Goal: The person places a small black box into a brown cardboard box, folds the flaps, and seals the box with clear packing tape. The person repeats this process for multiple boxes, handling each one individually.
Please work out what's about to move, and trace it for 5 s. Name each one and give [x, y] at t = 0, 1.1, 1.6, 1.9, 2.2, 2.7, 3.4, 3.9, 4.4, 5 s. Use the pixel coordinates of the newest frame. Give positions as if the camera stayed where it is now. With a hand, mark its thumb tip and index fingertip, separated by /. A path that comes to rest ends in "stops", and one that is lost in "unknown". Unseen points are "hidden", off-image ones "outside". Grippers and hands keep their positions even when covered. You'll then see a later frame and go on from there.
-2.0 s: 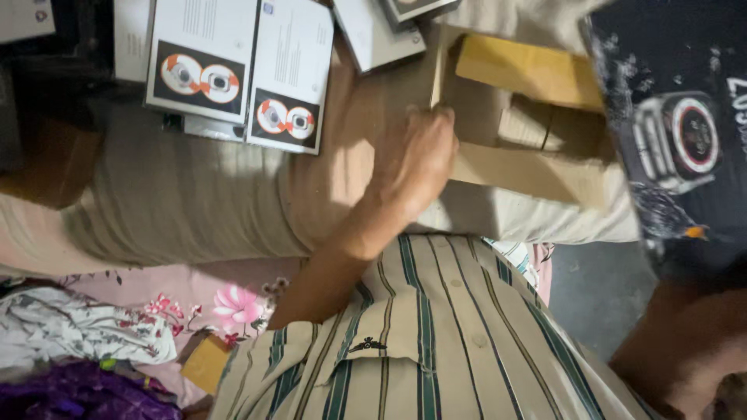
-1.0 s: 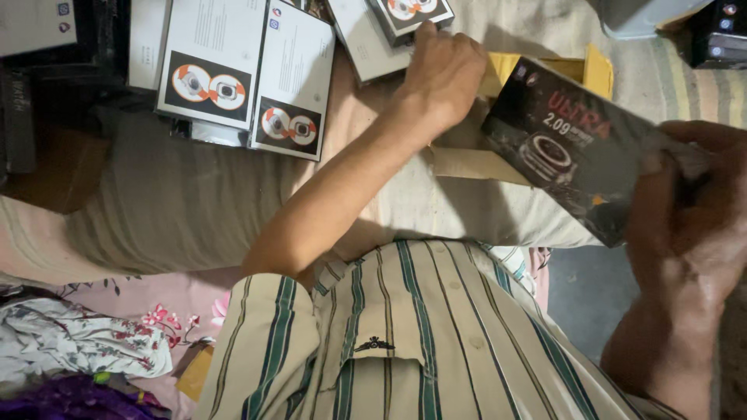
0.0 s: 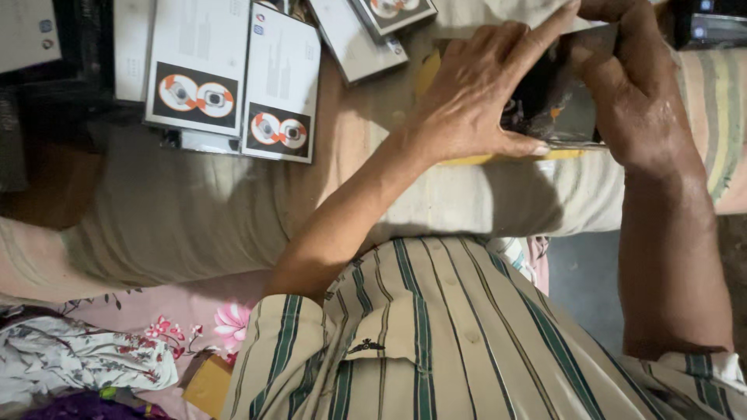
black Ultra smartwatch box: [543, 93] [498, 109] [486, 120] [486, 120] [486, 120] [486, 120] [475, 125] [469, 126] [480, 150] [498, 153]
yellow-brown cardboard box with top flaps: [514, 105] [498, 117] [485, 140] [480, 134] [483, 131] [484, 130] [478, 132] [483, 137] [500, 153] [501, 156]
left hand: [541, 154]/[569, 8] [480, 163]/[516, 141] [465, 198]/[444, 175] [486, 198]/[457, 107] [484, 166]/[459, 84] [477, 161]/[458, 87] [461, 175]/[432, 102] [428, 176]/[401, 112] [464, 205]/[446, 150] [469, 67]/[458, 33]
right hand: [595, 55]/[589, 24] [528, 99]/[567, 37] [596, 136]/[620, 98] [589, 147]/[606, 115] [580, 144]/[610, 109] [592, 142]/[611, 111] [498, 194]/[515, 141] [493, 218]/[493, 156] [504, 254]/[492, 208] [554, 162]/[558, 136]

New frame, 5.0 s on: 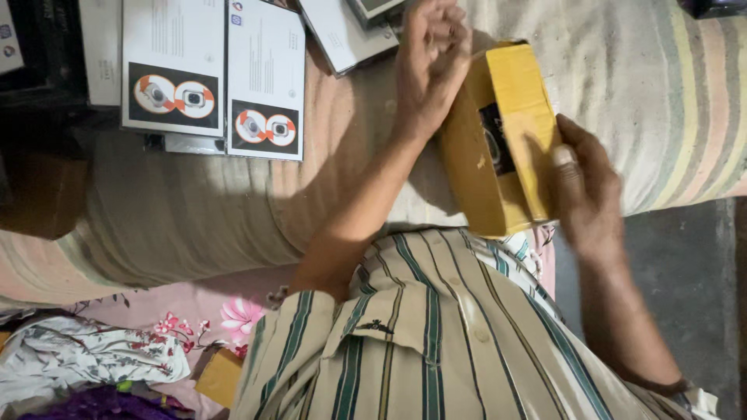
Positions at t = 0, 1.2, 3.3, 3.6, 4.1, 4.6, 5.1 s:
yellow-brown cardboard box with top flaps: [504, 138] [460, 100] [468, 116] [468, 116] [468, 116] [472, 104] [469, 100]
piece of packing tape: hidden hidden outside outside outside outside [474, 98]
left hand: [465, 44]/[453, 6] [433, 129]/[418, 99] outside outside outside [472, 39]/outside [482, 164]/[458, 134]
right hand: [559, 145]/[564, 116] [468, 143]/[476, 100] outside outside outside outside [489, 91]/[513, 56]

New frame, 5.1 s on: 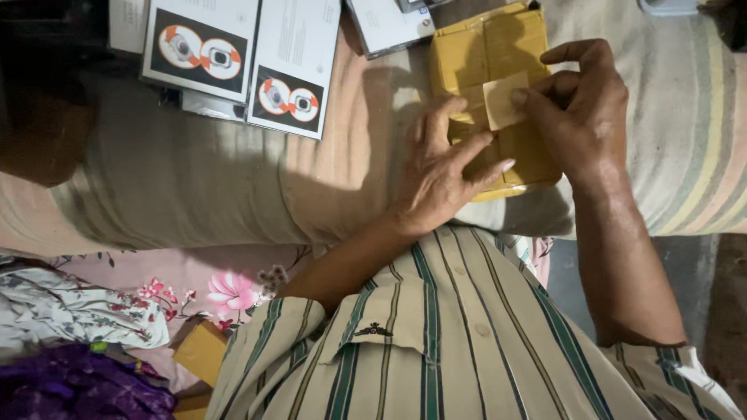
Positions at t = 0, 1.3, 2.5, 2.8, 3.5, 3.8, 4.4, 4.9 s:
yellow-brown cardboard box with top flaps: [496, 103] [511, 105] [468, 112] [474, 111] [470, 106] [463, 109] [525, 118] [524, 107]
piece of packing tape: [507, 100] [506, 104] [463, 108] [467, 106] [469, 99] [458, 105] hidden hidden
left hand: [504, 169]/[485, 135] [511, 165]/[492, 139] [399, 148]/[377, 112] [350, 156]/[376, 147] [374, 166]/[365, 109] [389, 95]/[360, 68] [460, 79]/[445, 87] [433, 119]/[446, 68]
right hand: [524, 96]/[554, 63] [554, 91]/[628, 52] [518, 84]/[562, 18] [345, 140]/[371, 68] [357, 105]/[365, 38] [493, 81]/[547, 33] [482, 84]/[492, 87] [659, 143]/[630, 101]

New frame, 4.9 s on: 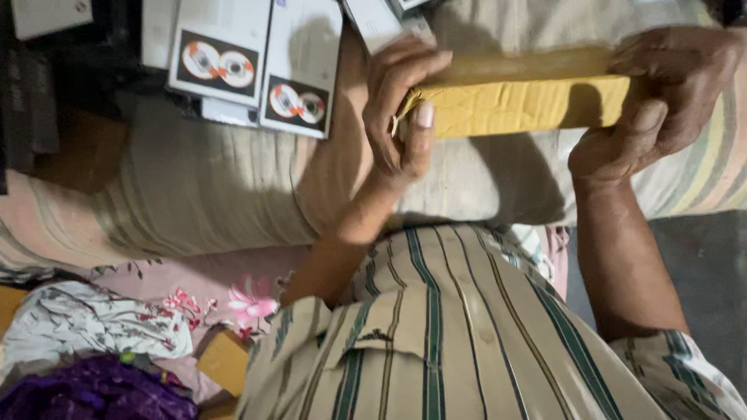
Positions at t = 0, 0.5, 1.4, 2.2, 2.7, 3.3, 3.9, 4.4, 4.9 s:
yellow-brown cardboard box with top flaps: [516, 96] [503, 99] [496, 111] [491, 121] [491, 117] [492, 110] [485, 101] [483, 102] [488, 125]
left hand: [425, 106]/[435, 61] [499, 108]/[487, 59] [459, 55]/[447, 62] [466, 184]/[468, 86] [451, 177]/[445, 98] [446, 168]/[456, 106] [439, 101]/[398, 68] [452, 142]/[436, 83] [405, 133]/[388, 74]
right hand: [639, 106]/[612, 76] [447, 106]/[463, 48] [518, 62]/[533, 60] [449, 193]/[476, 94] [481, 171]/[524, 88] [477, 163]/[501, 92] [519, 118]/[584, 58] [560, 104]/[552, 71] [396, 143]/[399, 83]

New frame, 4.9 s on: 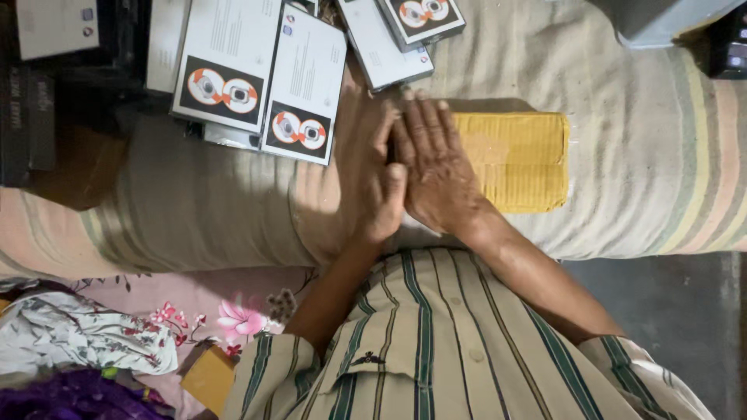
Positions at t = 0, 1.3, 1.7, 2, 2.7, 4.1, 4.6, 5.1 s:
left hand: [405, 168]/[390, 108] [471, 233]/[470, 139] [438, 212]/[435, 132] [448, 191]/[410, 119] [510, 189]/[495, 131] unknown
right hand: [394, 170]/[400, 114] [465, 196]/[509, 118] [501, 201]/[544, 124] [519, 170]/[569, 124] [369, 185]/[356, 157] [428, 167]/[422, 152] [427, 164]/[424, 152] [438, 171]/[479, 107]

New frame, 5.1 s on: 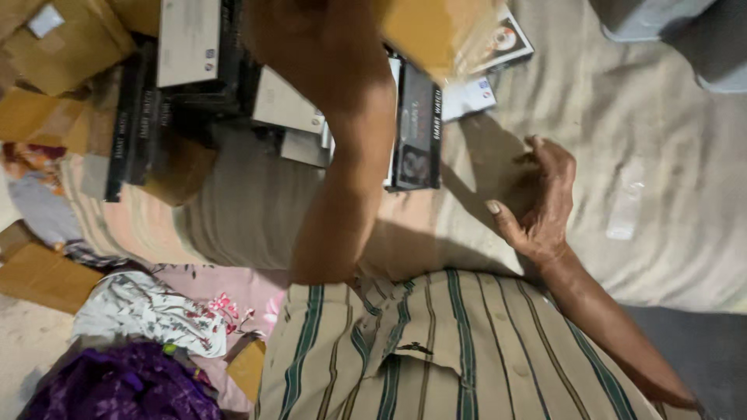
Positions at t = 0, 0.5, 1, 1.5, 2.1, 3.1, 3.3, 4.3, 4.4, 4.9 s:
brown cardboard box with open end: [432, 26] [493, 95] [570, 128] [566, 149] [603, 185] [605, 168] [619, 156] [598, 187] [593, 192] [576, 205]
black smartwatch box with white back: [417, 126] [417, 126] [417, 126] [417, 126] [417, 126] [417, 126] [417, 126] [422, 105] [531, 90] [527, 95]
left hand: outside [404, 63]/[385, 44] [577, 161]/[518, 100] [554, 107]/[508, 75] [553, 117]/[565, 74] [567, 148]/[578, 125] [543, 139]/[544, 110] [312, 120]/[252, 77] [393, 126]/[340, 72] [436, 123]/[412, 98]
right hand: [492, 202]/[540, 144] [512, 202]/[610, 140] [589, 155]/[601, 134] [598, 163]/[628, 129] [648, 139]/[710, 94] [706, 124]/[705, 117] [724, 134]/[721, 125] [684, 139]/[683, 158] [688, 135]/[687, 129] [661, 115]/[630, 127]

